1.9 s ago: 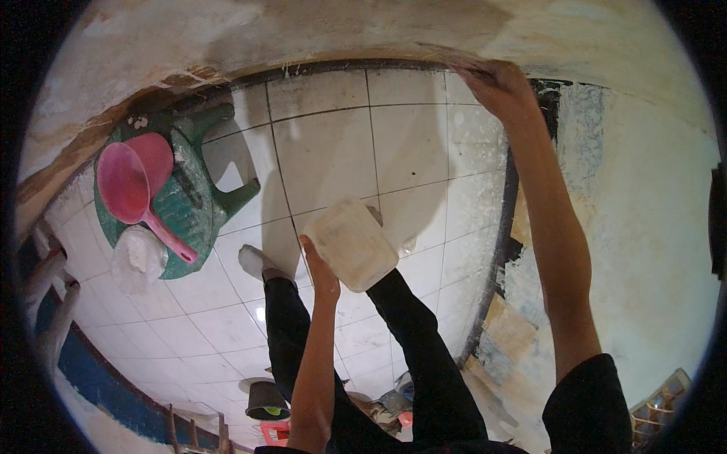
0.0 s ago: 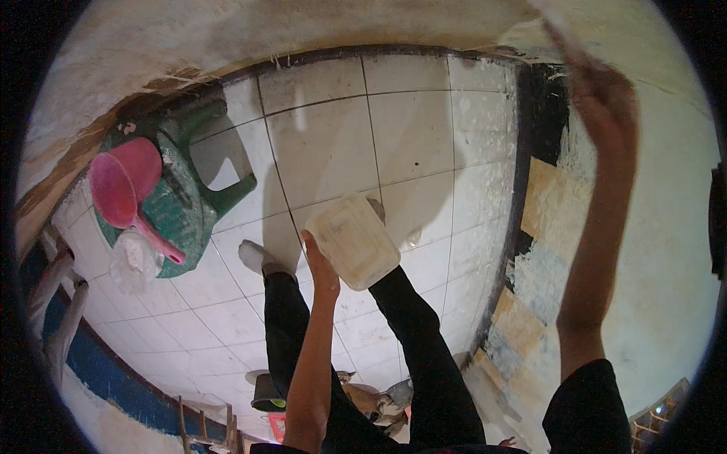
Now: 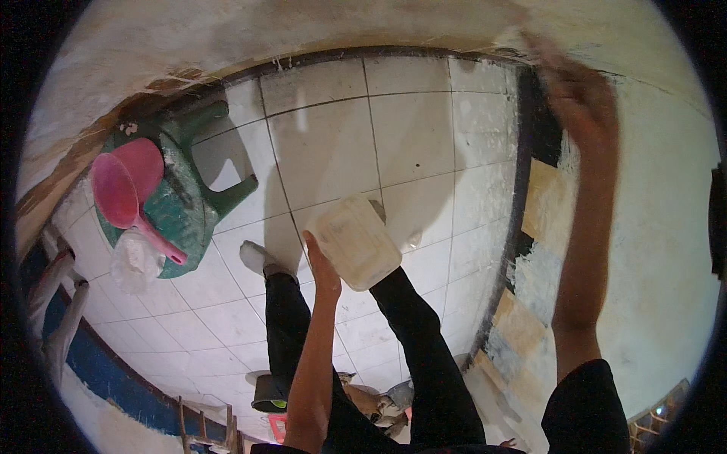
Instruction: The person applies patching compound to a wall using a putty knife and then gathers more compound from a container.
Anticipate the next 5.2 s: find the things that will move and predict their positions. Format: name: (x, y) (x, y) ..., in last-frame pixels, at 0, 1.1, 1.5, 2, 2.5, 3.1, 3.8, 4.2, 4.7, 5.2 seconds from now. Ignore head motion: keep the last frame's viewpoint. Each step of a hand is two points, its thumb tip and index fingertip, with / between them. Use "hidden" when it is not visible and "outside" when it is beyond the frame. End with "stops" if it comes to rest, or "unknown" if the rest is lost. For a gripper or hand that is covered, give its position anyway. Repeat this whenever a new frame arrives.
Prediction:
translucent rectangular plastic container: (354, 242) (362, 241) (354, 243) (361, 240) (373, 233) (343, 268) (240, 358) (253, 402) (264, 430) (285, 452)
red plastic putty scraper: (541, 54) (413, 0) (619, 73) (488, 23) (557, 65) (683, 99) hidden hidden (595, 60) hidden
left hand: (304, 235)/(325, 219) (310, 232)/(337, 217) (302, 237)/(325, 219) (313, 230)/(337, 217) (327, 220)/(349, 206) (291, 263)/(311, 243) (180, 368)/(200, 328) (192, 416)/(205, 375) (210, 453)/(216, 411) outside/(234, 436)
right hand: (551, 43)/(534, 31) outside (611, 99)/(612, 70) (493, 28)/(492, 15) (562, 67)/(563, 46) (697, 114)/(685, 92) unknown

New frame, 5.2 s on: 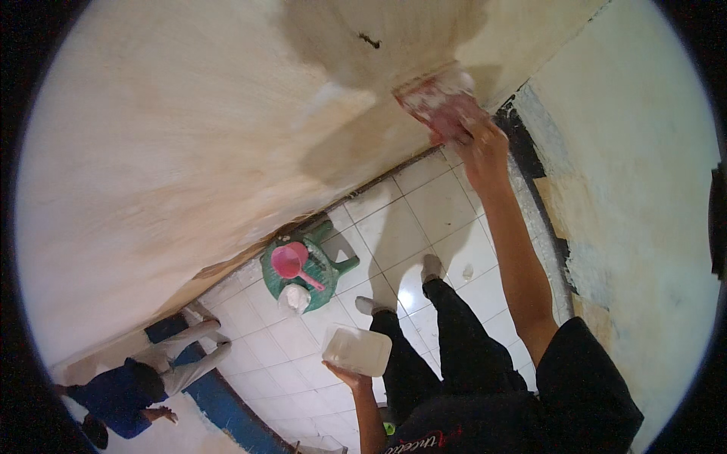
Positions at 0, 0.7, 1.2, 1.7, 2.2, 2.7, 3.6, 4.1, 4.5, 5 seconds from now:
translucent rectangular plastic container: (357, 351) (340, 355) (311, 372) (322, 327) (325, 313) (326, 317) (322, 319) (325, 321) (328, 316) (325, 322)
red plastic putty scraper: (441, 104) (528, 271) (506, 300) (411, 280) (461, 117) (366, 183) (363, 185) (415, 109) (391, 151) (374, 130)
left hand: (323, 364)/(335, 341) (305, 369)/(318, 339) (269, 379)/(282, 335) (296, 313)/(316, 294) (300, 305)/(325, 290) (301, 308)/(326, 294) (298, 309)/(325, 298) (301, 312)/(327, 300) (303, 305)/(333, 294) (302, 312)/(327, 300)
right hand: (471, 114)/(460, 104) (533, 283)/(530, 272) (521, 313)/(517, 301) (418, 290)/(417, 283) (459, 118)/(456, 115) (356, 192)/(363, 174) (360, 196)/(356, 184) (413, 130)/(413, 118) (388, 157)/(386, 144) (374, 155)/(372, 143)

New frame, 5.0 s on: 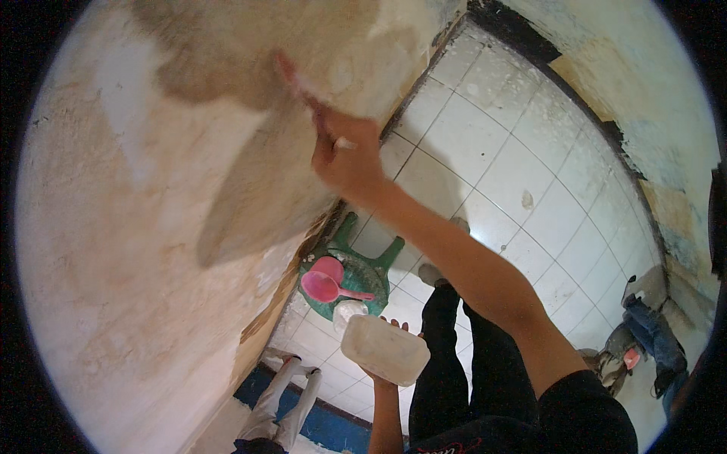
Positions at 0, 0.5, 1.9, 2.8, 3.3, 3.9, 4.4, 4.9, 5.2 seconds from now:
translucent rectangular plastic container: (385, 350) (385, 342) (425, 354) (426, 398) (439, 386) (441, 373) (432, 350) (448, 349) (452, 343)
red plastic putty scraper: (299, 85) (392, 250) (468, 354) (425, 427) (457, 410) (475, 411) (459, 429) (438, 426) (411, 410)
left hand: (353, 349)/(378, 321) (350, 343)/(376, 316) (372, 362)/(383, 332) (353, 396)/(403, 352) (370, 379)/(422, 344) (380, 374)/(416, 337) (387, 370)/(403, 332) (402, 355)/(421, 325) (412, 351)/(431, 322)
right hand: (323, 122)/(307, 106) (417, 253)/(412, 242) (495, 371)/(477, 367) (456, 426)/(382, 424) (482, 404)/(420, 396) (492, 418)/(475, 400) (470, 443)/(455, 434) (448, 434)/(439, 422) (421, 413)/(411, 404)

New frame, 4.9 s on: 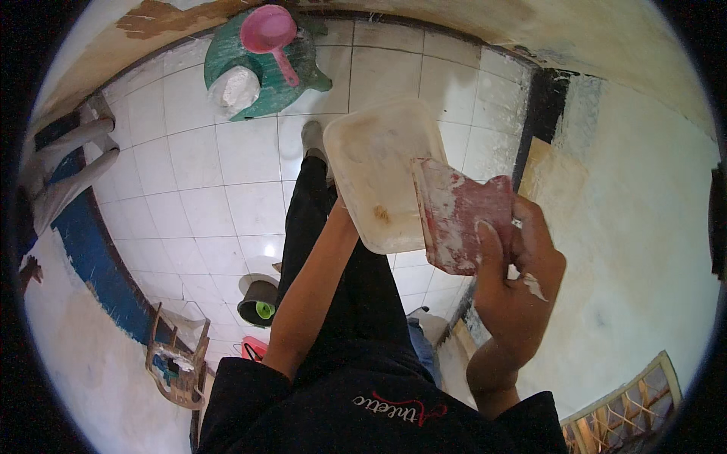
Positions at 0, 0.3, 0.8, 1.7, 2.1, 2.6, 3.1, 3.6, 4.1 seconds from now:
translucent rectangular plastic container: (387, 173) (393, 171) (390, 181) (219, 200) (204, 217) (201, 214) (207, 180) (212, 128) (222, 124)
red plastic putty scraper: (463, 216) (389, 183) (399, 195) (259, 119) (245, 97) (261, 105) (265, 107) (213, 104) (190, 123)
left hand: (331, 138)/(381, 127) (341, 145)/(387, 135) (348, 155)/(388, 149) (202, 195)/(220, 172) (190, 208)/(204, 189) (187, 205)/(201, 188) (180, 176)/(196, 161) (177, 128)/(196, 112) (187, 116)/(213, 97)
right hand: (492, 228)/(499, 198) (404, 198)/(407, 171) (418, 202)/(420, 176) (273, 114)/(272, 107) (247, 95)/(256, 99) (262, 97)/(268, 99) (271, 108)/(271, 103) (223, 100)/(225, 95) (193, 127)/(193, 113)

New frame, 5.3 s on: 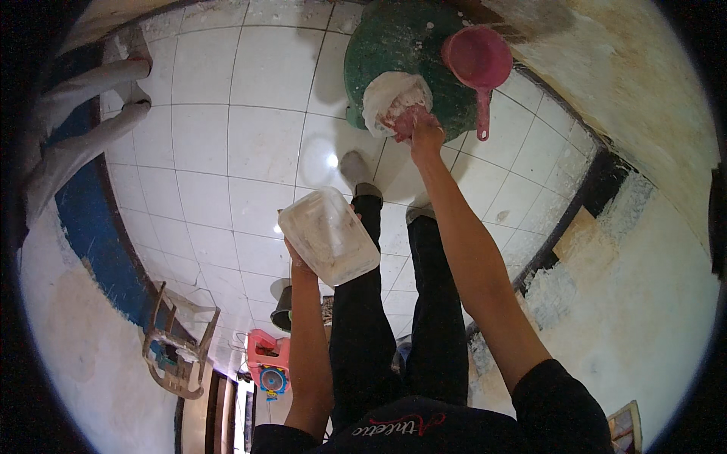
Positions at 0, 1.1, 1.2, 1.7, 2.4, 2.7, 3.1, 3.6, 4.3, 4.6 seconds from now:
translucent rectangular plastic container: (328, 236) (391, 157) (399, 161) (383, 170) (388, 122) (394, 123) (402, 127) (395, 174) (400, 245) (488, 326)
red plastic putty scraper: (409, 118) (410, 179) (417, 173) (404, 162) (401, 108) (408, 110) (411, 118) (411, 166) (424, 236) (555, 391)
pink water dipper with handle: (477, 58) (477, 58) (477, 58) (477, 58) (499, 124) (497, 120) (498, 116) (458, 57) (450, 59) (450, 59)
left hand: (277, 223)/(318, 206) (331, 118)/(377, 109) (339, 122)/(379, 112) (329, 143)/(366, 128) (347, 120)/(364, 101) (356, 117)/(373, 101) (375, 119)/(378, 103) (365, 165)/(376, 149) (315, 246)/(356, 206) (339, 350)/(456, 240)
right hand: (403, 117)/(405, 112) (422, 187)/(426, 164) (440, 180)/(445, 158) (466, 100)/(460, 107) (488, 184)/(488, 192) (488, 182)/(489, 192) (488, 177)/(489, 185) (460, 106)/(464, 109) (483, 128)/(488, 115) (575, 386)/(619, 351)

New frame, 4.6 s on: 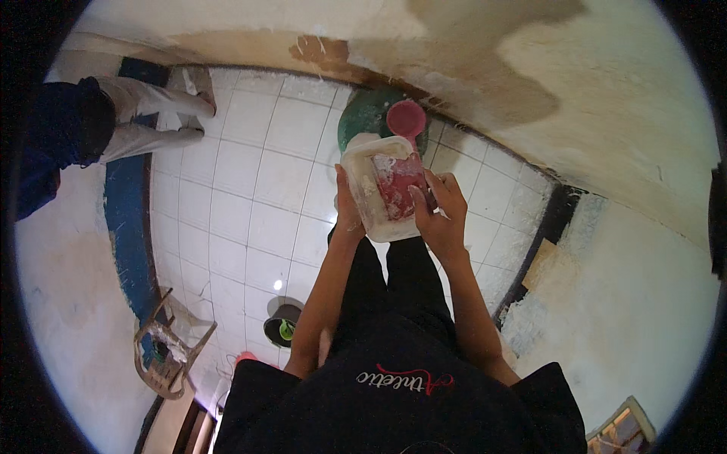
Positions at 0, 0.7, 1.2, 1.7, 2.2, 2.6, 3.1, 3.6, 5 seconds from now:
translucent rectangular plastic container: (385, 188) (452, 224) (486, 230) (526, 247) (562, 251) (572, 248) (567, 249) (560, 247) (554, 247)
red plastic putty scraper: (400, 185) (490, 244) (514, 250) (537, 253) (587, 273) (599, 281) (589, 280) (588, 269) (578, 266)
left hand: (334, 168)/(371, 157) (403, 177)/(450, 179) (457, 193)/(484, 192) (518, 213)/(530, 215) (570, 220)/(570, 222) (576, 216)/(578, 224) (567, 216)/(572, 221) (563, 211)/(568, 223) (559, 207)/(564, 225)
right hand: (415, 192)/(425, 172) (508, 247)/(518, 246) (531, 249)/(535, 248) (552, 253)/(554, 250) (591, 278)/(594, 280) (601, 291)/(604, 291) (592, 288)/(596, 287) (591, 276)/(595, 274) (586, 272)/(589, 270)

